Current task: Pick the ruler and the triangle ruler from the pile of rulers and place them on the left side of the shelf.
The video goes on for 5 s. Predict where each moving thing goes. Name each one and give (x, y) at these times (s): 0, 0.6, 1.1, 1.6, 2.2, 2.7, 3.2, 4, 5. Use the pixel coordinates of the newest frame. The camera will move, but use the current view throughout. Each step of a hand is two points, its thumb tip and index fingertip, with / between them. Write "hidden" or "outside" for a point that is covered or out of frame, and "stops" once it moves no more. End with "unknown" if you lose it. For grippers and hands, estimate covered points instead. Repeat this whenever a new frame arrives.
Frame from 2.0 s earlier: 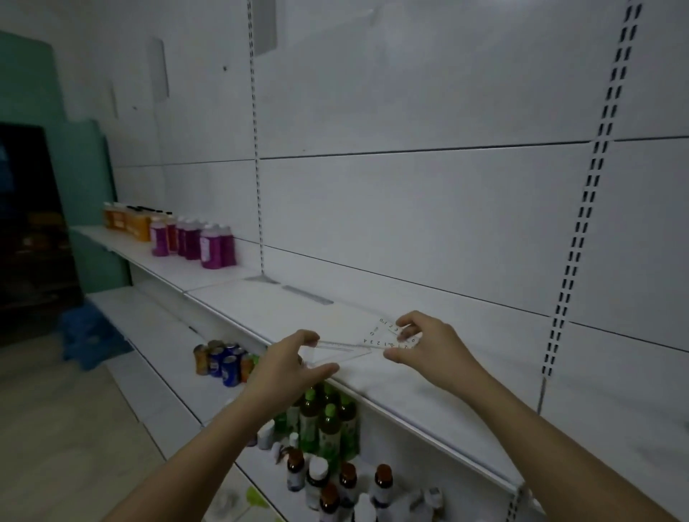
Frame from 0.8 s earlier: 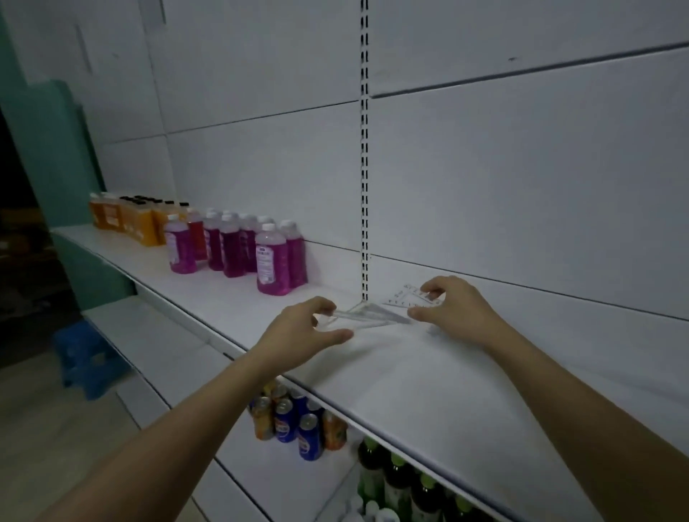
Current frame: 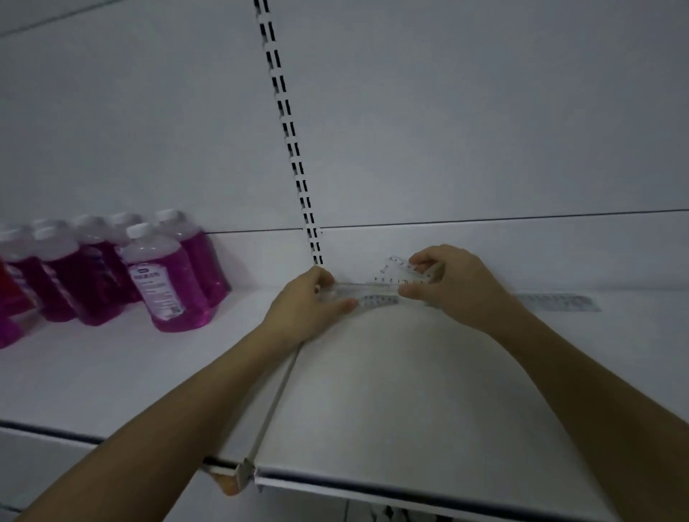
clear triangle ruler: (353, 290) (329, 304) hidden hidden hidden hidden hidden hidden hidden
clear triangle ruler with black markings: (398, 274) (377, 290) (345, 300) (351, 305) (351, 305) hidden hidden hidden hidden
left hand: (354, 299)/(336, 284) (314, 298)/(310, 288) (301, 313)/(305, 295) (320, 299)/(325, 286) outside unknown
right hand: (397, 288)/(409, 259) (375, 302)/(383, 273) (351, 303)/(360, 276) (419, 317)/(430, 331) outside unknown

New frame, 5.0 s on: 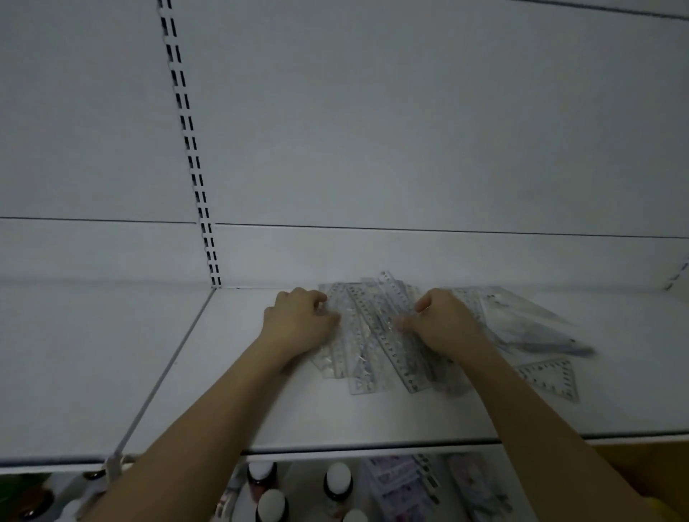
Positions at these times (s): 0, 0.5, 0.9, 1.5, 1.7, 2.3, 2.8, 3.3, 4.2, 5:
clear straight ruler: hidden (325, 305) (294, 282) (301, 298) (300, 298) (291, 302) (142, 378) outside outside outside
clear straight ruler: (409, 312) (412, 306) (413, 284) (407, 297) (412, 297) (410, 291) (310, 352) outside outside outside
left hand: (333, 310)/(326, 294) (322, 313)/(320, 288) (291, 280)/(288, 282) (301, 263)/(327, 262) (302, 263)/(326, 264) (303, 309)/(292, 294) (168, 407)/(127, 398) outside outside outside
right hand: (395, 319)/(422, 325) (403, 313)/(415, 316) (412, 288)/(413, 298) (404, 281)/(395, 288) (390, 282)/(395, 292) (403, 295)/(419, 290) (301, 327)/(295, 330) outside/(5, 294) outside outside

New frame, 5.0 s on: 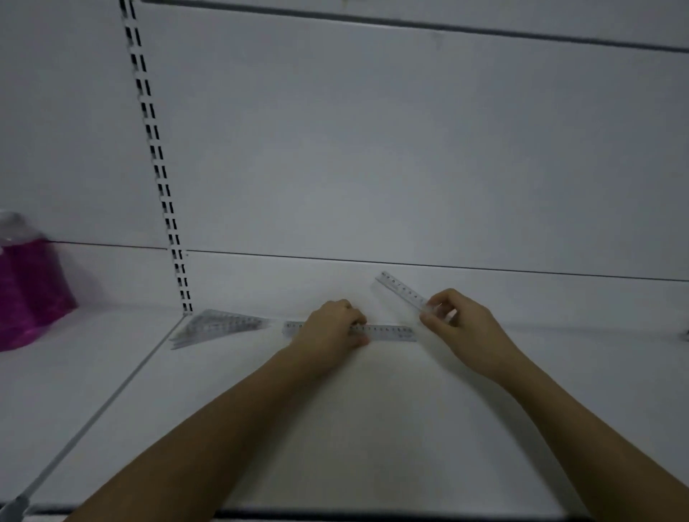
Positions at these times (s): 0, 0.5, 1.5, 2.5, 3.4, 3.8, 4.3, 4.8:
clear straight ruler: (351, 332) (336, 332) hidden hidden hidden hidden hidden hidden
clear straight ruler: (416, 300) (364, 313) (336, 334) hidden hidden hidden hidden hidden
left hand: (367, 335)/(364, 318) (330, 360)/(333, 342) (337, 360)/(339, 347) outside outside outside outside outside
right hand: (423, 313)/(428, 309) (378, 321)/(379, 306) (384, 329)/(387, 331) outside outside outside outside outside

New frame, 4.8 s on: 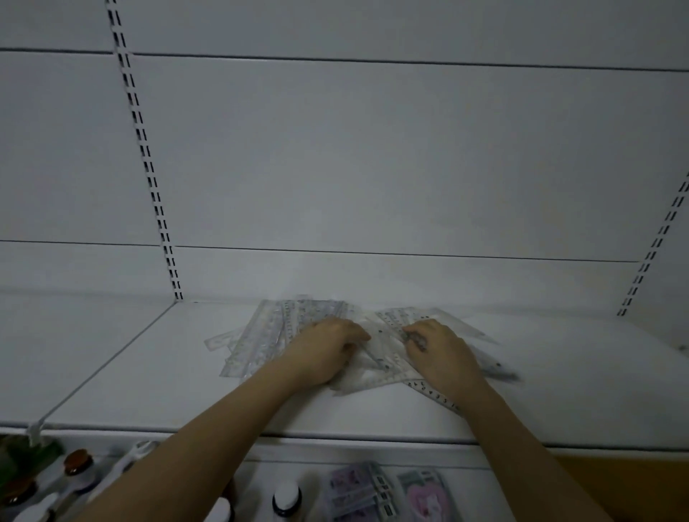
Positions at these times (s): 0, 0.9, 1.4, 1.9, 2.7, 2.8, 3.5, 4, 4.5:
clear triangle ruler: hidden (327, 300) (349, 305) (347, 307) (135, 318) (52, 332) outside outside outside
clear triangle ruler with black markings: hidden (406, 316) (400, 297) (426, 304) (208, 319) (137, 325) outside outside outside
left hand: (345, 342)/(368, 332) (312, 293)/(323, 298) (335, 303)/(343, 292) (345, 321)/(335, 297) (128, 339)/(114, 303) (56, 355)/(45, 318) outside outside outside
right hand: (408, 339)/(403, 335) (421, 323)/(429, 335) (429, 304)/(411, 288) (429, 318)/(439, 293) (226, 332)/(231, 297) (159, 340)/(167, 304) outside outside outside

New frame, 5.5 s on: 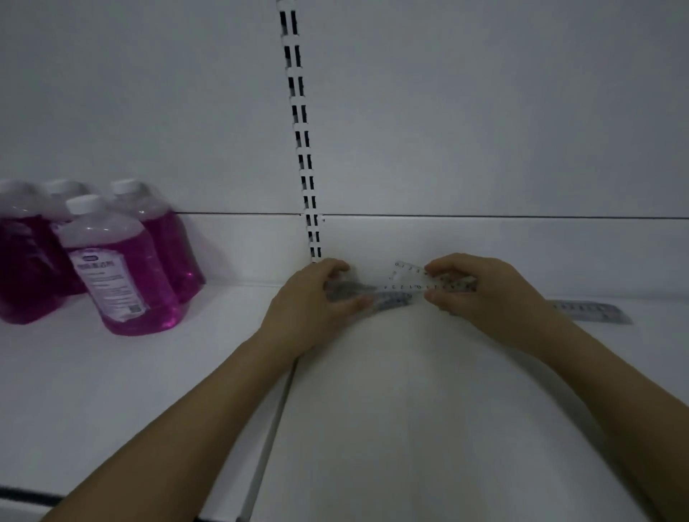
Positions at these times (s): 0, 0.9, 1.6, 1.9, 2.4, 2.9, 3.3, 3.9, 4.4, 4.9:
clear triangle ruler with black markings: (415, 280) (370, 308) (370, 308) hidden hidden hidden hidden hidden hidden hidden
left hand: (372, 292)/(353, 267) (355, 282)/(354, 273) outside unknown
right hand: (427, 295)/(425, 272) (418, 290)/(415, 278) outside unknown

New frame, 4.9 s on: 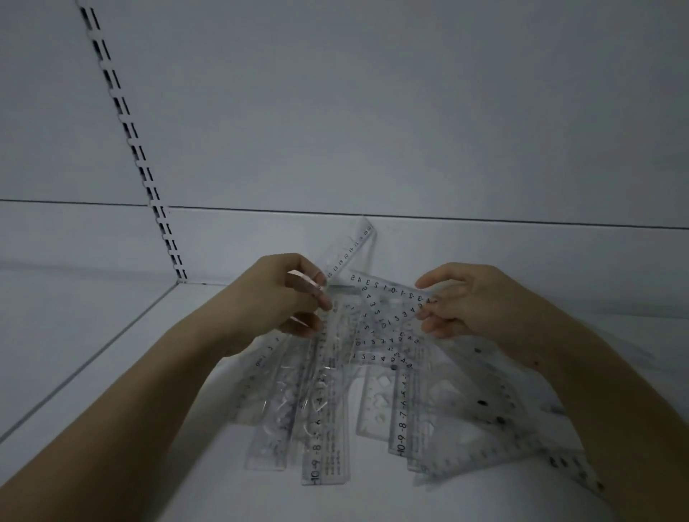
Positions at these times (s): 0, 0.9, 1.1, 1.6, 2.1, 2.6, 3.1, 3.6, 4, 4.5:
clear straight ruler: (332, 269) (332, 243) (319, 244) (323, 261) (232, 368) outside outside outside outside outside
small clear triangle ruler: (392, 301) (414, 277) (419, 274) (417, 249) (332, 335) (25, 396) outside outside outside outside
left hand: (313, 305)/(324, 291) (325, 260)/(326, 235) (319, 270)/(316, 251) (331, 278)/(329, 244) (285, 339)/(279, 339) outside outside outside outside outside
right hand: (429, 307)/(419, 295) (451, 289)/(430, 252) (443, 287)/(410, 252) (419, 256)/(405, 237) (302, 370)/(322, 285) outside/(51, 310) outside outside outside outside

